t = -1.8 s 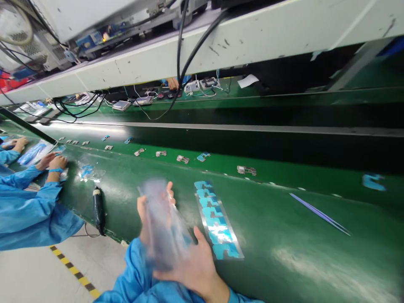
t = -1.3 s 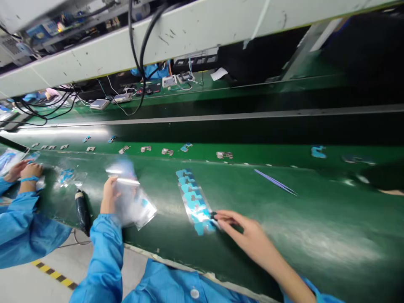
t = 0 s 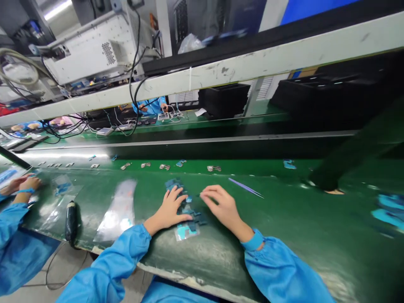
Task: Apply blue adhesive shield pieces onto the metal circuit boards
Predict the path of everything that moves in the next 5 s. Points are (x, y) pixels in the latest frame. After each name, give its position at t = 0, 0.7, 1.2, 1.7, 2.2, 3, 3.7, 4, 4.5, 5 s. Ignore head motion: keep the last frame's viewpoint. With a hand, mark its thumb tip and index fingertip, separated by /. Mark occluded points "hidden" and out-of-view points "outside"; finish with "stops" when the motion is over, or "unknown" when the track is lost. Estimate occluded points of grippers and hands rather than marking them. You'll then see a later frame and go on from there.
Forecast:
clear sheet of blue adhesive pieces: (186, 217) (197, 214) stops
clear sheet of blue adhesive pieces: (177, 202) (165, 215) (166, 202) stops
blue adhesive shield piece: hidden (226, 161) (224, 160) (222, 163) (217, 172) stops
metal circuit board: (164, 167) (164, 167) (167, 173) (218, 203) (220, 200) (217, 192) (218, 186) (218, 184) (218, 181) (219, 178)
left hand: (193, 219)/(188, 198) (187, 225)/(194, 199) (170, 168)/(169, 164) (217, 188)/(215, 182) stops
right hand: (204, 195)/(202, 195) (224, 177)/(223, 182) (229, 177)/(229, 183) (230, 178)/(231, 183) (226, 179)/(226, 183) stops

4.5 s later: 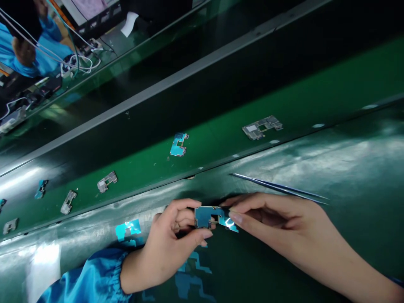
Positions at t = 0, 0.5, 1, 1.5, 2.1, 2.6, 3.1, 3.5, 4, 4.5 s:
clear sheet of blue adhesive pieces: (191, 274) (191, 274) (191, 274) (191, 274) (191, 274) (191, 274) (210, 290) (200, 292) (190, 297) outside
blue adhesive shield piece: (215, 217) (217, 217) (218, 217) (238, 228) hidden hidden hidden hidden hidden hidden
metal circuit board: (213, 217) (217, 217) (220, 217) (245, 233) hidden hidden hidden hidden hidden hidden
left hand: (212, 235)/(200, 207) (212, 234)/(201, 207) (211, 235)/(200, 209) (212, 234)/(195, 207) (157, 156)/(155, 160) (204, 289)/(185, 218) (208, 288)/(182, 221) (191, 276)/(177, 231) (180, 267)/(180, 247) (179, 283)/outside
right hand: (229, 215)/(229, 221) (230, 214)/(228, 220) (230, 211)/(230, 220) (233, 213)/(237, 210) (237, 222)/(237, 217) (196, 247)/(186, 211) (202, 254)/(188, 225) (214, 264)/(200, 239) (208, 285)/(201, 262) (202, 300)/(208, 254)

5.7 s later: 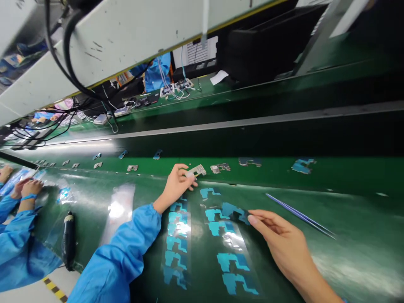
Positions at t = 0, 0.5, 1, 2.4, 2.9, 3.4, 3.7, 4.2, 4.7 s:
blue adhesive shield piece: (235, 212) (235, 220) (236, 226) (235, 224) stops
metal circuit board: (196, 172) (235, 203) (223, 192) (236, 202) (239, 203) (238, 206) (238, 207) (239, 210) (239, 212)
left hand: (195, 178)/(190, 171) (231, 233)/(229, 215) (230, 241)/(233, 217) (230, 239)/(230, 219) (230, 238)/(230, 219) stops
right hand: (247, 216)/(248, 212) (245, 219)/(246, 222) (246, 227)/(246, 225) (245, 221)/(246, 227) (246, 221)/(247, 228) (246, 221)/(246, 228) (246, 221)/(246, 229) (246, 221)/(246, 228) (246, 221)/(245, 225)

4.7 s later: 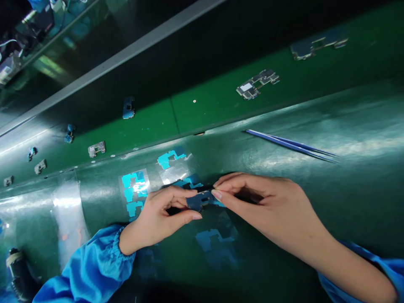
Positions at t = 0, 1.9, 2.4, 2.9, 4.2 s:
clear sheet of blue adhesive pieces: (201, 221) (201, 221) (201, 221) (201, 221) (218, 249)
metal circuit board: (203, 200) hidden (238, 85) hidden hidden
left hand: (200, 219)/(196, 196) (160, 163)/(162, 161) (208, 94)/(201, 84) (198, 169)/(189, 134) (204, 231)/(203, 214)
right hand: (219, 190)/(217, 197) (199, 206)/(201, 173) (242, 177)/(233, 179) unknown

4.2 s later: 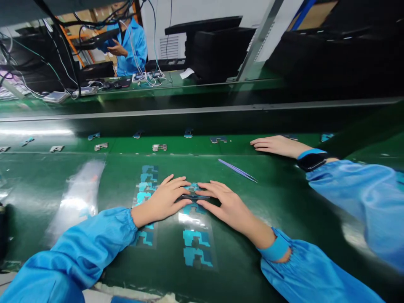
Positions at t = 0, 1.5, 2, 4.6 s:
clear sheet of blue adhesive pieces: (196, 226) (189, 239) (192, 232) (194, 203)
blue adhesive shield piece: hidden (190, 199) (190, 189) (200, 183)
left hand: (191, 203)/(192, 197) (185, 199)/(198, 185) (176, 186)/(182, 170) (188, 197)/(189, 187)
right hand: (200, 201)/(196, 184) (194, 197)/(197, 183) (198, 195)/(197, 189) (204, 186)/(206, 186)

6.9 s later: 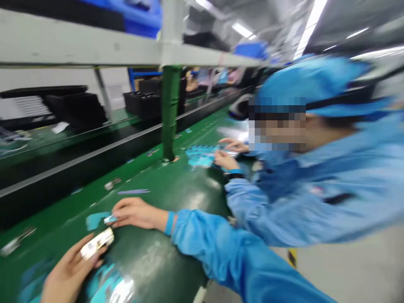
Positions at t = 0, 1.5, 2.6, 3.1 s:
blue adhesive shield piece: (100, 220) (110, 250) stops
metal circuit board: (97, 243) (109, 252) stops
left hand: (107, 250)/(102, 238) (111, 263)/(105, 249) stops
right hand: (115, 217)/(117, 214) (114, 246)/(121, 240) (113, 244)/(122, 241) (116, 241)/(122, 241)

